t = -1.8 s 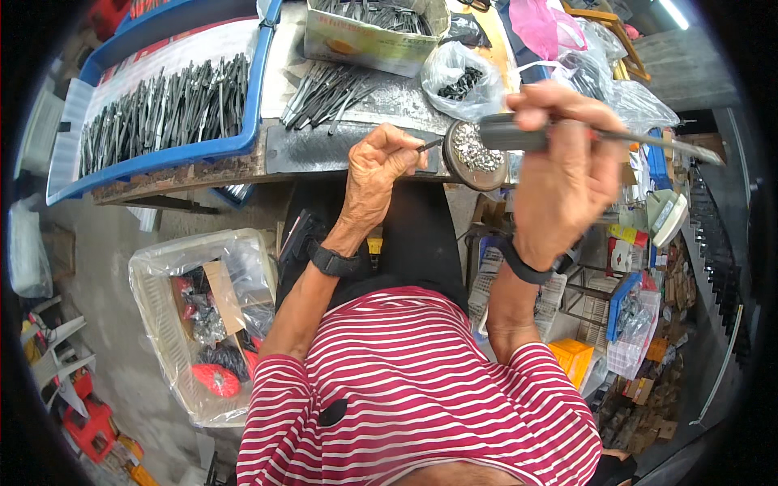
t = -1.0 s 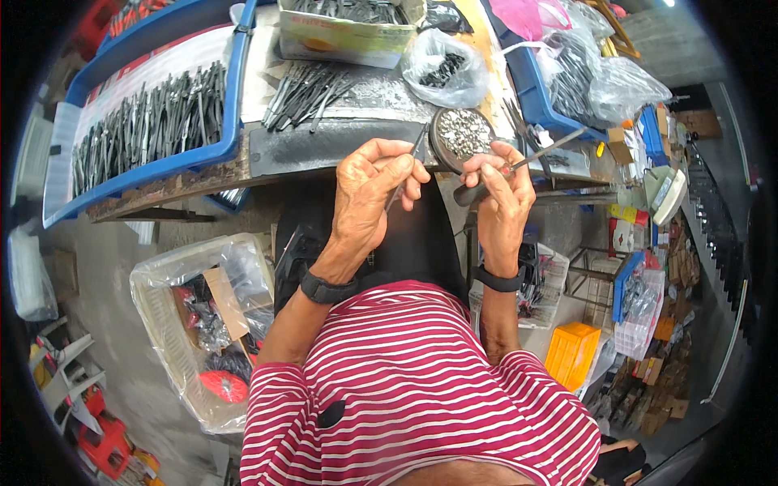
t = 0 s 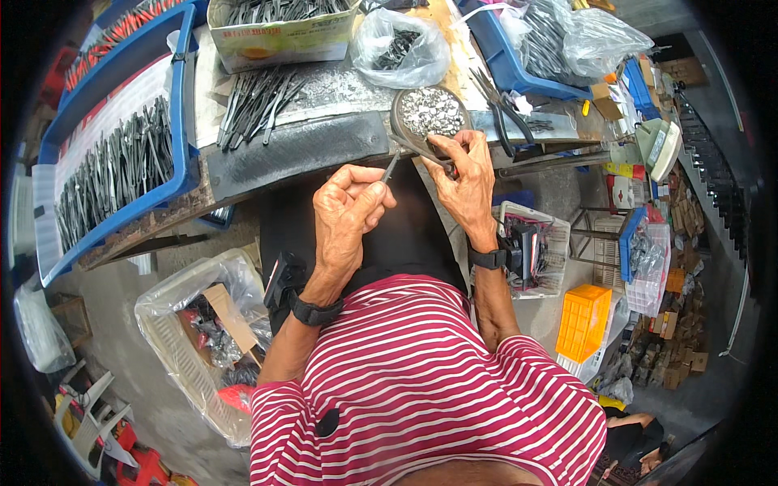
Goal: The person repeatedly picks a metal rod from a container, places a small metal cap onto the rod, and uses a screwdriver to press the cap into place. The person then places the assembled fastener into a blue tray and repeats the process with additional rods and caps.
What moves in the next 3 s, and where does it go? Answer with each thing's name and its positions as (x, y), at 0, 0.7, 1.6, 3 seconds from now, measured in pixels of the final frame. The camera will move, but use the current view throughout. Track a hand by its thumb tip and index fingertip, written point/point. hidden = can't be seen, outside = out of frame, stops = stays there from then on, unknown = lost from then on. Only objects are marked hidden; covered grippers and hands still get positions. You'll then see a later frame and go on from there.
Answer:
dark-handled screwdriver: (432, 157) (429, 167) (465, 167) (449, 170)
right hand: (429, 162)/(438, 137) (427, 161)/(431, 142) (401, 178)/(405, 169) (391, 178)/(402, 165)

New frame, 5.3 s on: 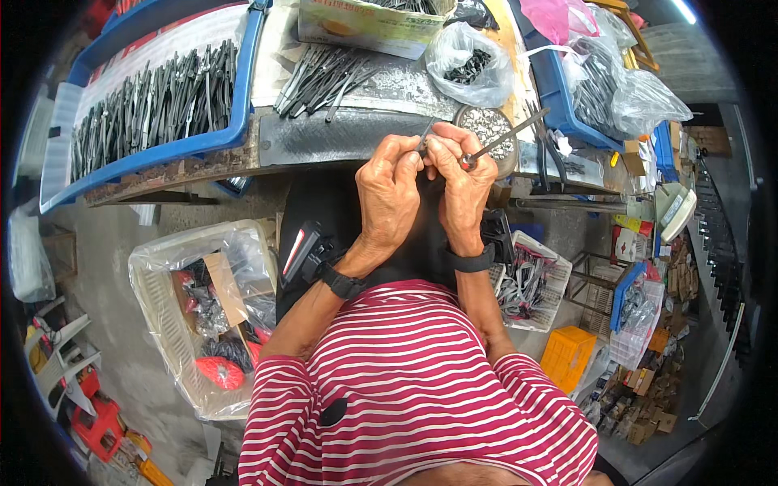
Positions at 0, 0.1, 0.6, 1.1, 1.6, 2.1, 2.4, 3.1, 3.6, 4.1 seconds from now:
dark-handled screwdriver: (483, 152) (481, 151) (470, 156) (473, 155) (452, 140) (412, 139) (444, 145) (471, 149) stops
thin dark metal rod: (422, 143) (421, 143) (423, 141) (422, 139) (397, 138) (388, 142) (395, 144) (407, 148) (415, 152) (419, 149)
small silver metal cap: (422, 147) (422, 145) (418, 143) (413, 141) (408, 139) hidden hidden hidden hidden hidden
left hand: (415, 155)/(419, 143) (416, 154)/(420, 142) (419, 149)/(421, 138) (422, 144)/(422, 133) (395, 147)/(394, 134) (386, 153)/(386, 141) (392, 153)/(392, 141) (402, 159)/(403, 147) (406, 164)/(410, 151) (410, 159)/(417, 152)
right hand: (435, 141)/(436, 129) (434, 141)/(436, 129) (436, 137)/(439, 125) (437, 135)/(443, 124) (431, 138)/(432, 128) (416, 145)/(420, 137) (419, 142)/(423, 140) (420, 147)/(421, 145) (427, 152)/(428, 147) (431, 148)/(425, 145)

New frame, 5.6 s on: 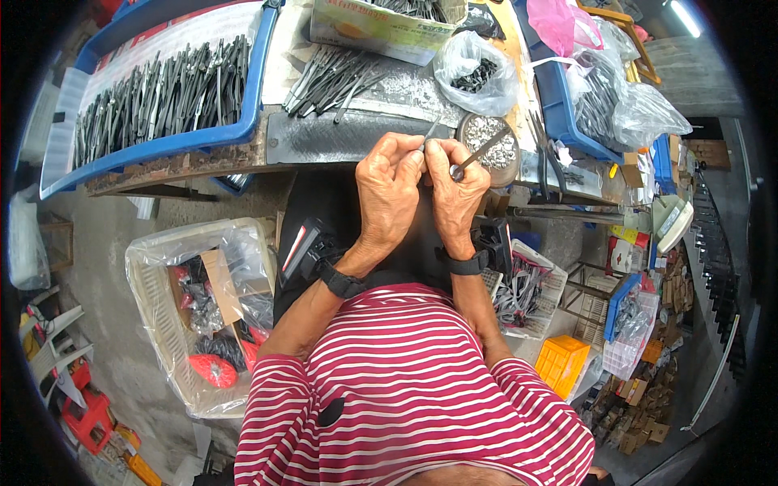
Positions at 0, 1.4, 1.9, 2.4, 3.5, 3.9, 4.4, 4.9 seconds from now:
dark-handled screwdriver: (466, 164) (491, 196) (472, 187) (459, 187) (483, 169) (473, 179) (476, 163) (484, 159)
thin dark metal rod: (425, 141) (439, 174) (429, 152) (424, 148) stops
left hand: (420, 152)/(423, 141) (427, 176)/(435, 167) (422, 161)/(427, 150) (416, 156)/(423, 149) stops
right hand: (432, 143)/(426, 148) (439, 182)/(441, 180) (435, 154)/(428, 155) (430, 154)/(430, 149) (434, 152)/(430, 148) (434, 150)/(428, 155) (439, 141)/(432, 138) (453, 137)/(446, 137)

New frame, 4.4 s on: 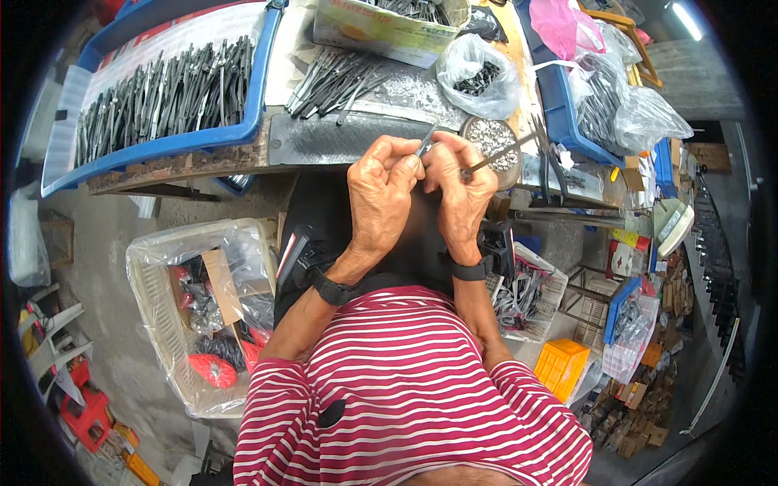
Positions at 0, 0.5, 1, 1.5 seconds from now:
dark-handled screwdriver: (478, 166) (486, 162) (462, 167) (447, 164)
right hand: (442, 144)/(434, 141) (456, 140)/(449, 140) (428, 153)/(432, 160) (427, 147)/(432, 162)

